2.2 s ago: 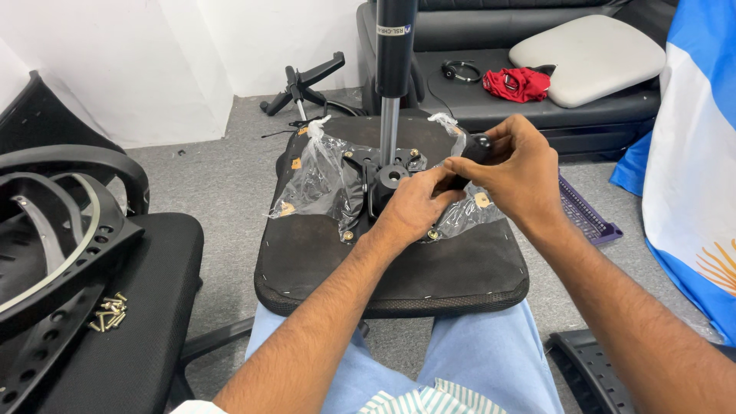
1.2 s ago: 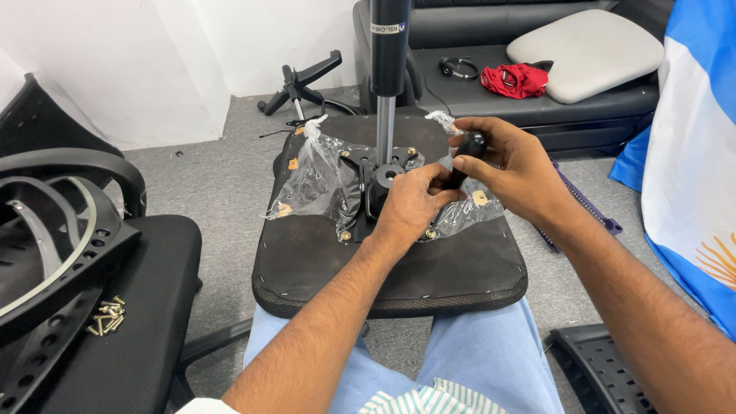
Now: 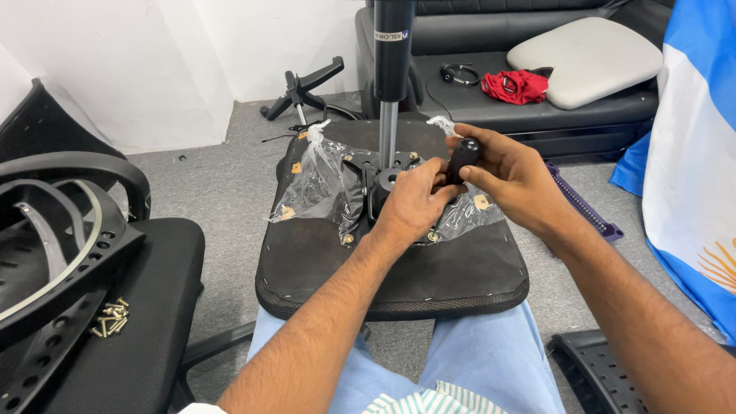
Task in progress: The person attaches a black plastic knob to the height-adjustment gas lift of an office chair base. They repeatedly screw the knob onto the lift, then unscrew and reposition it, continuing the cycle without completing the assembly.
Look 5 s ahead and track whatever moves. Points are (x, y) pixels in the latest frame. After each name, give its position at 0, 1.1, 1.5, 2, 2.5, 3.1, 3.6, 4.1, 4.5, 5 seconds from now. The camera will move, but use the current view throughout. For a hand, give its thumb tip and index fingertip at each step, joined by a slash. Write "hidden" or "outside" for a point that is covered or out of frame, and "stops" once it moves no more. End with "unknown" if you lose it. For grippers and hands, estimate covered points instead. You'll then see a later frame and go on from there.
black-handled screwdriver: (455, 173) (460, 179) (450, 173) (455, 170) (462, 171) (455, 171) (457, 174) (455, 174) (454, 187) (403, 197)
left hand: (462, 185)/(456, 173) (469, 203)/(454, 194) (459, 188)/(451, 185) (463, 188)/(452, 176) (461, 191)/(460, 173) (458, 188)/(461, 180) (459, 191)/(461, 182) (469, 193)/(453, 179) (436, 203)/(433, 182) (299, 226)/(279, 202)
right hand: (463, 172)/(458, 131) (454, 175)/(477, 154) (461, 172)/(455, 135) (452, 164)/(470, 142) (457, 165)/(478, 139) (453, 169)/(464, 142) (446, 167)/(477, 146) (456, 171)/(463, 141) (450, 178)/(455, 142) (422, 188)/(417, 148)

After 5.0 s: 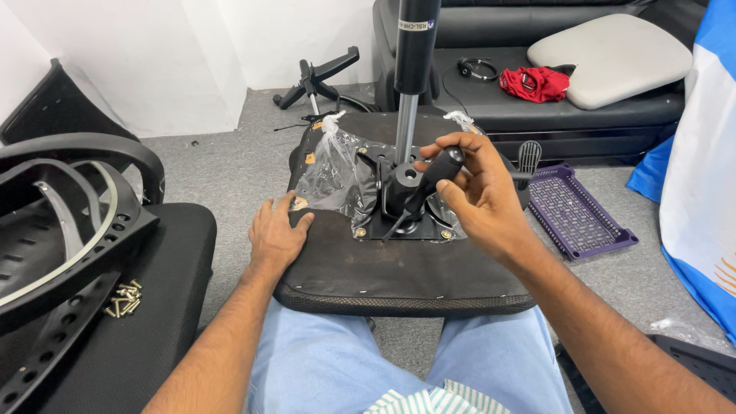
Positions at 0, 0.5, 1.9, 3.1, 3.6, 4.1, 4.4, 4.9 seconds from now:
black-handled screwdriver: (422, 193) (413, 193) (398, 185) (391, 182) (381, 178) (389, 183) stops
left hand: (311, 217)/(291, 192) (321, 222)/(297, 195) (388, 223)/(389, 215) (378, 214)/(386, 204) (394, 188)/(380, 172) (407, 196)/(396, 189) (404, 199)/(398, 196) (401, 195)/(399, 200)
right hand: (442, 185)/(440, 143) (425, 189)/(421, 147) (393, 169)/(386, 141) (392, 171)/(386, 137) (375, 168)/(375, 134) (390, 103)/(398, 158) (397, 100)/(400, 154) (372, 162)/(375, 138)

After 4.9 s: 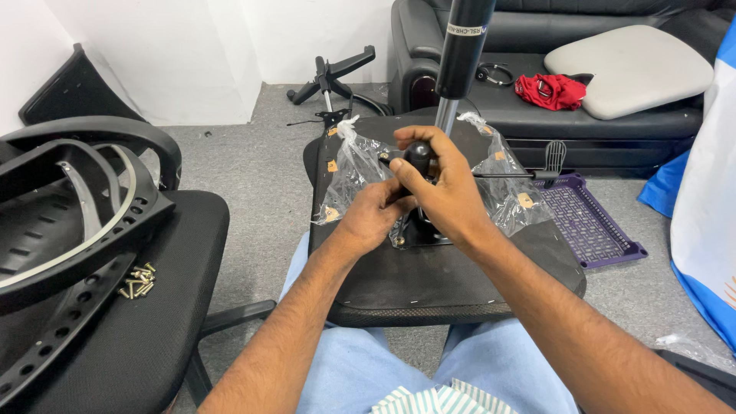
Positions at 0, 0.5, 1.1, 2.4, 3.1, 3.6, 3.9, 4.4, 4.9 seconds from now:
left hand: (419, 198)/(417, 203) (424, 199)/(427, 195) (424, 199)/(424, 198) (422, 195)/(427, 190) (426, 198)/(419, 187) (428, 191)/(413, 194) (428, 194)/(416, 184) (424, 188)/(403, 169) (414, 196)/(413, 172)
right hand: (397, 164)/(400, 140) (407, 165)/(417, 139) (407, 166)/(422, 140) (401, 167)/(423, 142) (403, 167)/(415, 139) (402, 176)/(396, 140) (401, 164)/(408, 137) (412, 158)/(408, 131) (413, 160)/(409, 133)

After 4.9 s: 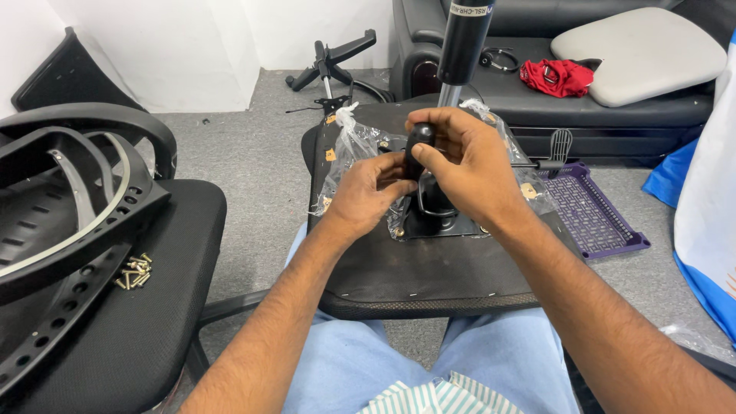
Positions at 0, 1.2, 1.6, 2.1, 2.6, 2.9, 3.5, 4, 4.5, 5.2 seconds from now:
left hand: (417, 186)/(417, 161) (426, 188)/(413, 161) (430, 196)/(408, 175) (426, 194)/(410, 173) (428, 190)/(419, 166) (433, 196)/(414, 164) (426, 193)/(411, 167) (429, 193)/(408, 177) (421, 194)/(411, 173) (430, 199)/(410, 179)
right hand: (416, 148)/(412, 119) (420, 156)/(418, 116) (408, 160)/(414, 131) (410, 158)/(410, 128) (426, 151)/(413, 118) (407, 163)/(408, 128) (421, 157)/(414, 123) stops

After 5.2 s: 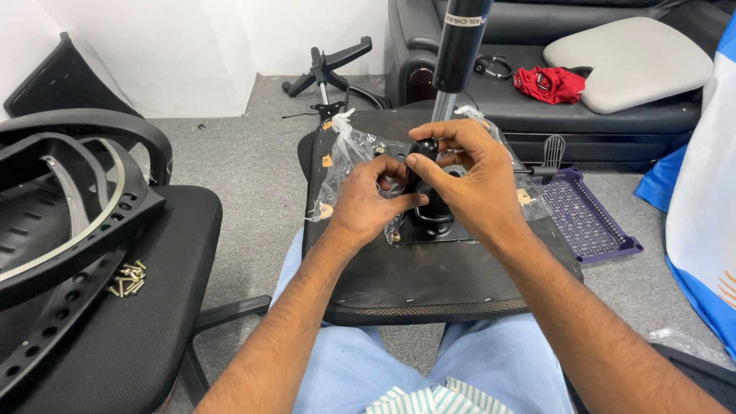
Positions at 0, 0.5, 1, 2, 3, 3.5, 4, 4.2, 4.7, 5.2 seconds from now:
right hand: (414, 161)/(416, 136) (413, 163)/(414, 135) (412, 165)/(411, 135) (427, 160)/(413, 135) (425, 154)/(421, 127) (422, 150)/(421, 127) (418, 155)/(422, 133) (427, 155)/(416, 128) (432, 155)/(423, 126) (414, 160)/(417, 122)

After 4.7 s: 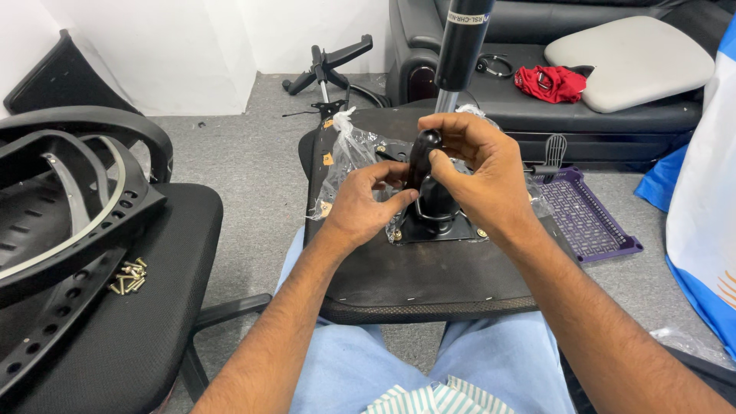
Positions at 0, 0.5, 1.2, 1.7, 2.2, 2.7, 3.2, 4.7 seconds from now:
black-handled screwdriver: (416, 176) (418, 175) (416, 176) (414, 175) (411, 176) (479, 154) (519, 248) (490, 190)
black chair seat with gas lift: (434, 212) (434, 212) (434, 212) (434, 212) (434, 212) (434, 212) (433, 211) (417, 218)
left hand: (420, 196)/(416, 176) (424, 200)/(412, 180) (423, 195)/(416, 173) (425, 198)/(413, 176) (429, 200)/(406, 182) (373, 189)/(378, 180) (337, 188)/(323, 170) (329, 215)/(310, 239)
right hand: (434, 155)/(425, 126) (416, 160)/(419, 122) (431, 157)/(423, 122) (417, 160)/(423, 119) (413, 164)/(418, 127) (523, 121)/(529, 83) (484, 176)/(487, 181) (452, 198)/(463, 170)

